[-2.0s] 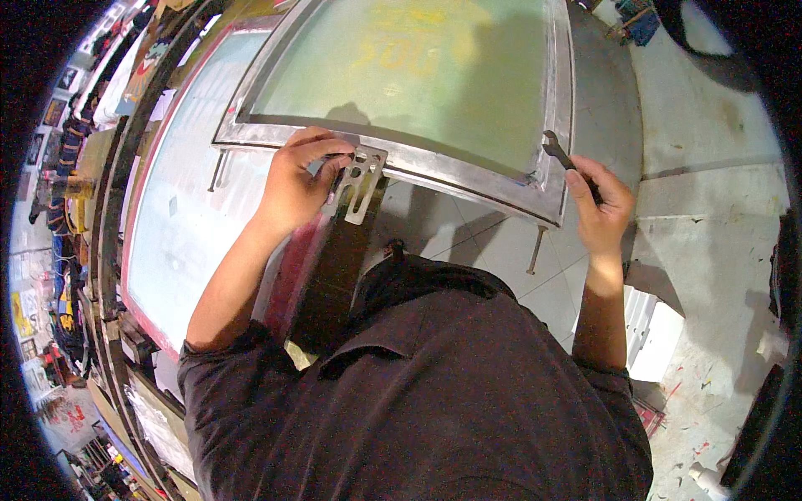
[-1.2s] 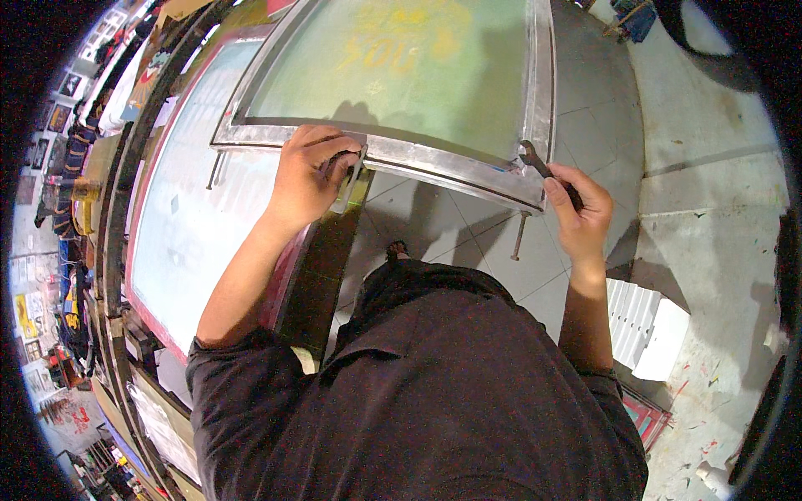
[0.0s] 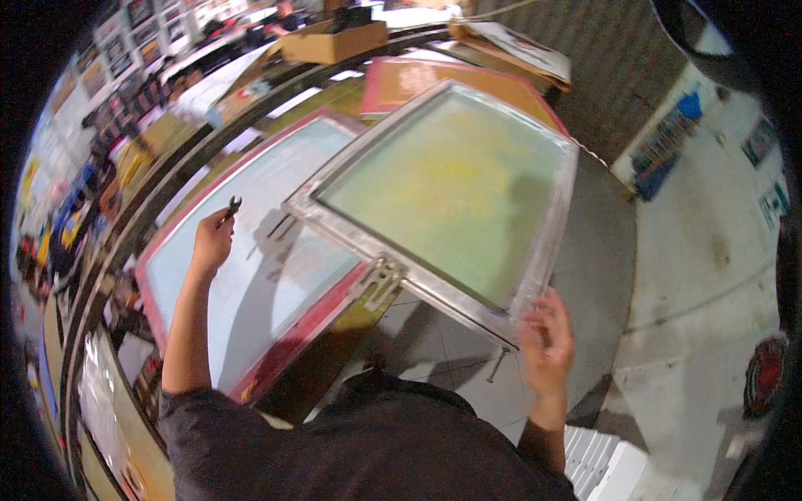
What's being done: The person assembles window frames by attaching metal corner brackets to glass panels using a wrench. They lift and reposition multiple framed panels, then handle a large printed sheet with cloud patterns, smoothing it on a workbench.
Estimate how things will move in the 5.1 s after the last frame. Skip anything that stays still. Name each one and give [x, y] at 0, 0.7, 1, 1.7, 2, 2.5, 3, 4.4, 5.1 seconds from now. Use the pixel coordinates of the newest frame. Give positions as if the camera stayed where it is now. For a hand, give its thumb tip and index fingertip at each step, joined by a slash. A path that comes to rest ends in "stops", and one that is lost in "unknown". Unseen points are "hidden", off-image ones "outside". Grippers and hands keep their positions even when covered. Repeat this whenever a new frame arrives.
dark open-end wrench: [228, 214] [224, 242] [244, 249] [439, 434] [430, 411] [323, 262] [353, 259] [360, 264] [358, 263]
left hand: [234, 218]/[238, 211] [228, 248]/[229, 232] [246, 254]/[250, 241] [433, 428]/[434, 421] [441, 427]/[450, 421] [327, 269]/[330, 258] [347, 268]/[356, 254] [358, 274]/[360, 261] [356, 273]/[363, 261]
right hand: [519, 326]/[543, 291] [543, 323]/[561, 301] [551, 334]/[564, 320] [457, 452]/[456, 432] [444, 440]/[435, 428] [465, 317]/[483, 291] [458, 318]/[473, 294] stops

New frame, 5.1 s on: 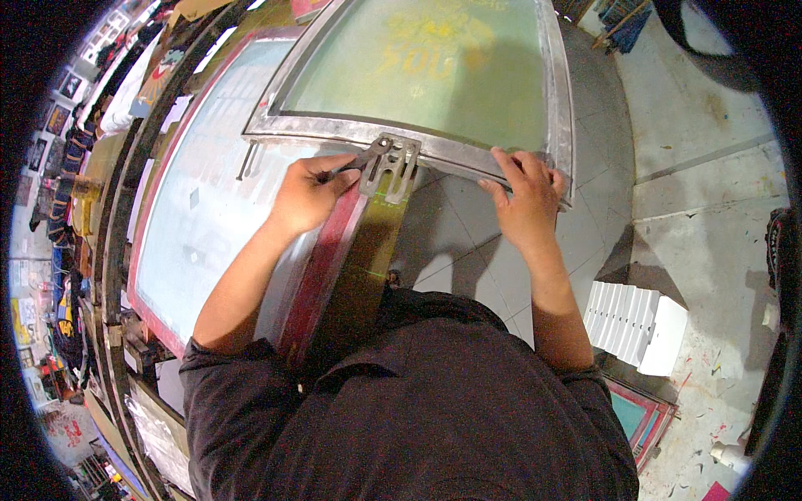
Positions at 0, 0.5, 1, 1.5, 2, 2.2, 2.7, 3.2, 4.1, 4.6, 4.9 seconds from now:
dark open-end wrench: [351, 163] [352, 171] [351, 168] [351, 162] [352, 158] [349, 158] [348, 155] [347, 154] [332, 163] [273, 271] [298, 381]
left hand: [353, 174]/[355, 158] [351, 182]/[347, 170] [356, 176]/[352, 165] [353, 171]/[350, 158] [351, 171]/[349, 157] [346, 169]/[350, 154] [348, 166]/[349, 149] [343, 166]/[348, 149] [331, 174]/[330, 157] [278, 290]/[269, 276] [303, 399]/[291, 383]
right hand: [487, 182]/[498, 151] [485, 185]/[495, 153] [483, 183]/[495, 151] [497, 189]/[492, 149] [497, 189]/[489, 149] [499, 189]/[491, 150] [498, 189]/[491, 151] [501, 189]/[491, 150] [492, 192]/[492, 152] [532, 204]/[551, 166] [572, 166]/[569, 154]

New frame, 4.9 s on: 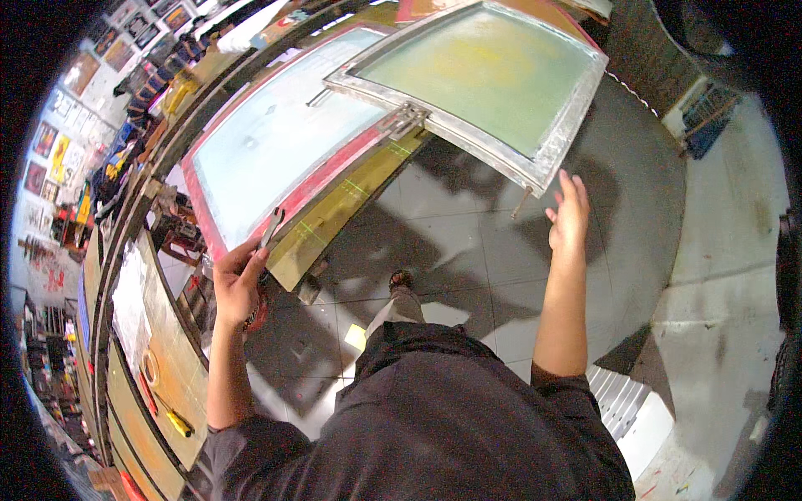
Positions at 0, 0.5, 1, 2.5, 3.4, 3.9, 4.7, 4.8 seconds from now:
dark open-end wrench: [267, 238] [241, 261] [279, 309] hidden hidden hidden hidden hidden
silver metal frame with green screen: [476, 83] [476, 83] [476, 83] [476, 83] [489, 69] [491, 89] [522, 79] [531, 83]
left hand: [261, 250]/[262, 240] [241, 282]/[239, 263] [260, 330]/[264, 305] [186, 324]/[174, 310] [351, 65]/[338, 65] [397, 53]/[377, 56] [426, 17]/[413, 13] [440, 10]/[427, 5]
right hand: [562, 172]/[572, 175] [533, 228]/[529, 228] [278, 314]/[275, 304] [444, 271]/[444, 272] [582, 188]/[572, 188] [553, 161]/[552, 165] [599, 180]/[602, 181] [610, 194]/[613, 196]

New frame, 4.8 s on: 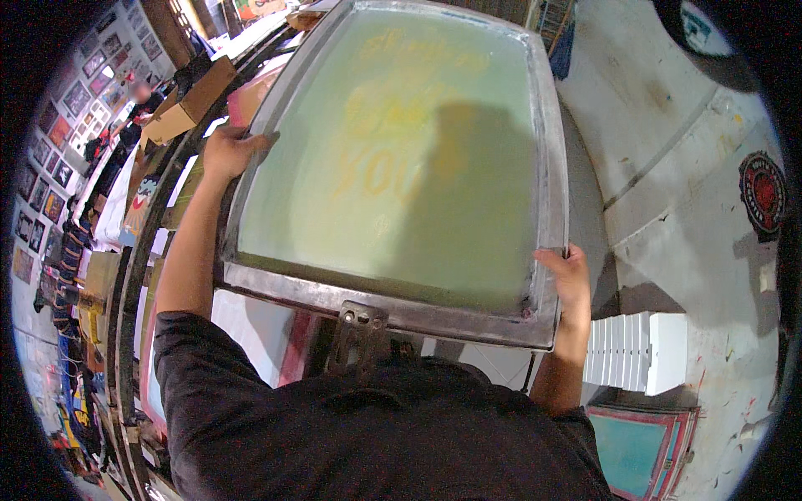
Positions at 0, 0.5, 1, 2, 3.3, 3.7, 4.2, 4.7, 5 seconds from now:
silver metal frame with green screen: [399, 157] [546, 181] [551, 213] [582, 218] [626, 205] [631, 207] [636, 209] stops
left hand: [268, 137]/[252, 135] [331, 124]/[351, 162] [435, 113]/[442, 124] [533, 133]/[535, 142] [629, 160]/[628, 162] [629, 166]/[628, 169] [631, 163]/[631, 166] [624, 151]/[620, 158] [599, 134]/[597, 142]
right hand: [539, 252]/[541, 246] [631, 306]/[623, 298] [612, 340]/[604, 337] [628, 295]/[618, 295] [646, 240]/[645, 238] [651, 243]/[650, 238] [661, 250]/[657, 247] [664, 245]/[662, 244] [667, 246]/[665, 244]

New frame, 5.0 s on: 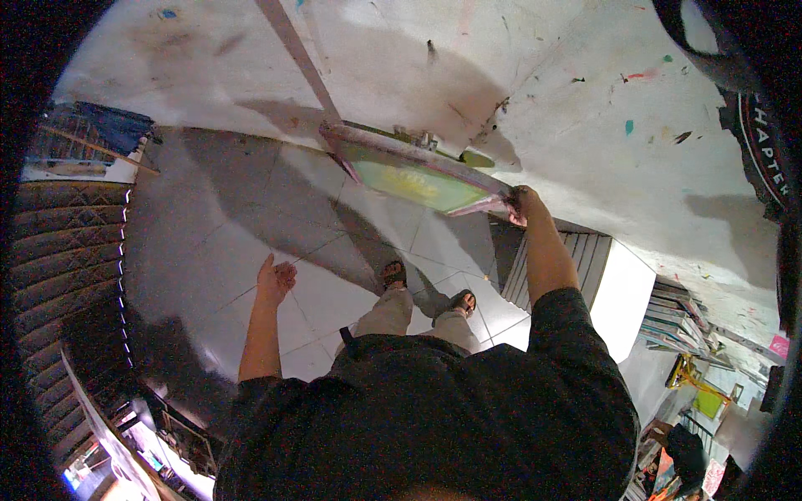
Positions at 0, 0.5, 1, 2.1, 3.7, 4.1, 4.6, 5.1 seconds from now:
left hand: [269, 251]/[286, 260] [280, 278]/[297, 286] [367, 396]/[357, 394] [583, 436]/[581, 428] outside outside outside outside
right hand: [512, 187]/[509, 195] [519, 198]/[504, 211] [519, 271]/[516, 280] [489, 413]/[477, 415] outside outside outside outside

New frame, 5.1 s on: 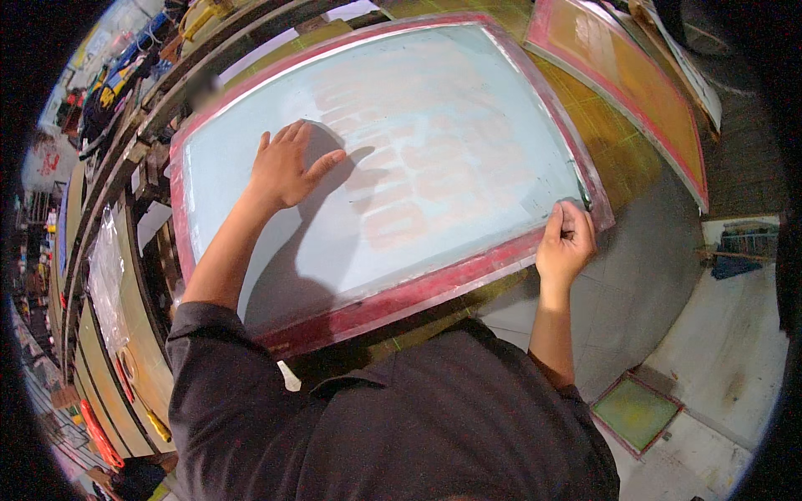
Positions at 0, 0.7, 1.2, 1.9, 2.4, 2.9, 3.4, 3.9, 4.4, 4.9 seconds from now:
left hand: [340, 158]/[304, 124] [484, 239]/[478, 161] [541, 247]/[543, 178] [523, 281]/[530, 202] [500, 313]/[513, 233] [490, 293]/[496, 265] stops
right hand: [557, 208]/[561, 206] [570, 207]/[570, 203] [583, 211]/[578, 202] [581, 210]/[576, 200] [582, 212]/[577, 201] [553, 253]/[540, 262] [539, 249]/[528, 263] [560, 241]/[546, 257] [563, 247]/[552, 260] [583, 248]/[569, 260]

